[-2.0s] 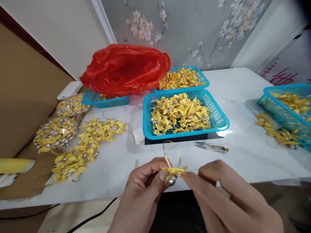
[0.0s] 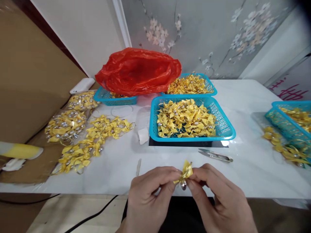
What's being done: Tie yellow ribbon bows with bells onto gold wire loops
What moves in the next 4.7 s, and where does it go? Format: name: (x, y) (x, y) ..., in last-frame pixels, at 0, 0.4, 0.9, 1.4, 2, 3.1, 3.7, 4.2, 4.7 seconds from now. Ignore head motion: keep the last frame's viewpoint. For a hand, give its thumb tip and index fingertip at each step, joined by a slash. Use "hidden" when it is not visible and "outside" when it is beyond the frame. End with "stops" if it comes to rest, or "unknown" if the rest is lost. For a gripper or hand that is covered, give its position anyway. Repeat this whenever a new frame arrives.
yellow ribbon bow with bell and gold loop: (185, 175) (186, 175) (183, 187) (180, 183) (171, 171) (179, 180) (182, 180) (183, 181) (183, 175)
left hand: (175, 179)/(187, 178) (174, 173)/(187, 175) (181, 182)/(181, 186) (184, 181)/(178, 185) (175, 171)/(166, 173) (179, 180)/(175, 177) (176, 179)/(185, 189) (182, 186)/(183, 185) (180, 174)/(180, 180)
right hand: (192, 179)/(185, 180) (203, 175)/(195, 166) (182, 179)/(185, 182) (189, 154)/(196, 162) (214, 157)/(211, 157) (212, 159)/(210, 169) (216, 171)/(203, 169) (221, 185)/(201, 177) (212, 200)/(195, 185)

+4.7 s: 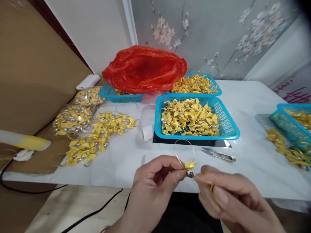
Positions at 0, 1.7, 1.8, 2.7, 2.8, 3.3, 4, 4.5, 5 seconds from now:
yellow ribbon bow with bell and gold loop: (190, 168) (185, 175) (186, 174) (178, 187) (177, 189) (182, 192) (183, 181) (181, 183) (183, 194)
left hand: (185, 168)/(186, 173) (184, 181)/(188, 180) (183, 176)/(188, 181) (177, 178)/(169, 179) (177, 180)/(168, 181) (176, 183)/(170, 185) (190, 188)/(188, 184) (185, 190)/(183, 181) (190, 207)/(185, 191)

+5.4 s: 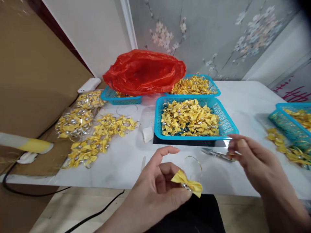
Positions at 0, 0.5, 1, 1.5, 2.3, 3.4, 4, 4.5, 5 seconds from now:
yellow ribbon bow with bell and gold loop: (187, 183) (188, 188) (179, 169) (177, 165) (179, 164) (171, 158) (168, 151) (169, 157) (167, 158)
left hand: (192, 194)/(182, 154) (188, 195)/(188, 155) (165, 167)/(170, 151) (172, 165)/(179, 161) (172, 165)/(183, 167) (169, 160)/(170, 165) (176, 157)/(178, 166) (174, 164)/(178, 169) (169, 164)/(170, 174)
right hand: (237, 141)/(227, 138) (197, 178)/(184, 161) (185, 168)/(187, 177) (189, 159)/(183, 155) (180, 160)/(181, 174) unknown

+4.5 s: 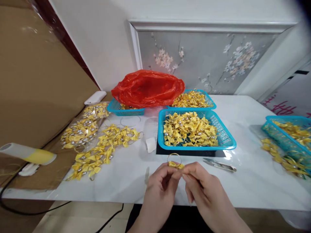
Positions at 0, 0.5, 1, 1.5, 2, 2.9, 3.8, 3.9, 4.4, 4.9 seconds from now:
yellow ribbon bow with bell and gold loop: (176, 165) (174, 166) (173, 166) (174, 166) (174, 166) (172, 170) (175, 165) (174, 164) (175, 165) (177, 158)
left hand: (181, 172)/(184, 178) (176, 173)/(178, 183) (170, 166)/(173, 179) (172, 168)/(174, 181) (173, 167)/(176, 177) (171, 161)/(174, 170) unknown
right hand: (186, 173)/(179, 178) (189, 171)/(176, 168) (185, 170)/(174, 169) (185, 171)/(174, 169) (185, 170)/(174, 167) (183, 168)/(173, 169) (181, 161)/(181, 166) (183, 159)/(183, 164) (182, 162)/(181, 166) (185, 155)/(184, 159)

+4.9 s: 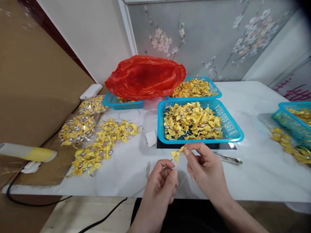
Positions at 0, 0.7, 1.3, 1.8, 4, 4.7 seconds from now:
yellow ribbon bow with bell and gold loop: (177, 154) (186, 155) (174, 174) (175, 172) (186, 169) (201, 175)
metal thread snips: (227, 159) (227, 159) (227, 159) (227, 159) (227, 159) (245, 170)
left hand: (178, 167)/(176, 173) (164, 169)/(159, 179) (180, 178)/(176, 165) (183, 173)/(187, 177) (185, 169)/(183, 164) (209, 177)/(204, 174)
right hand: (185, 150)/(185, 154) (194, 148)/(194, 152) (183, 165)/(182, 173) (187, 168)/(182, 179) (245, 161)/(241, 158) (244, 175)/(241, 180)

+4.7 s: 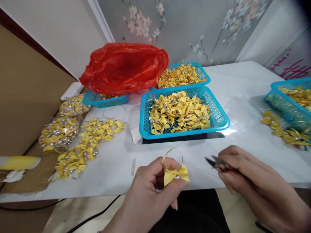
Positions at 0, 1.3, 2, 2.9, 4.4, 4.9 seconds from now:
yellow ribbon bow with bell and gold loop: (176, 174) (174, 182) (175, 183) (165, 170) (162, 161) (156, 159)
metal thread snips: (221, 166) (188, 176) (189, 176) (199, 151) (202, 153) (202, 153)
left hand: (184, 177)/(180, 173) (184, 185)/(179, 179) (184, 185)/(180, 179) (172, 171)/(166, 171) (162, 148)/(163, 158) (155, 156)/(159, 161)
right hand: (221, 170)/(218, 176) (194, 175)/(186, 169) (195, 176)/(189, 169) (206, 152)/(200, 142) (172, 168)/(161, 170) (162, 162)/(162, 172)

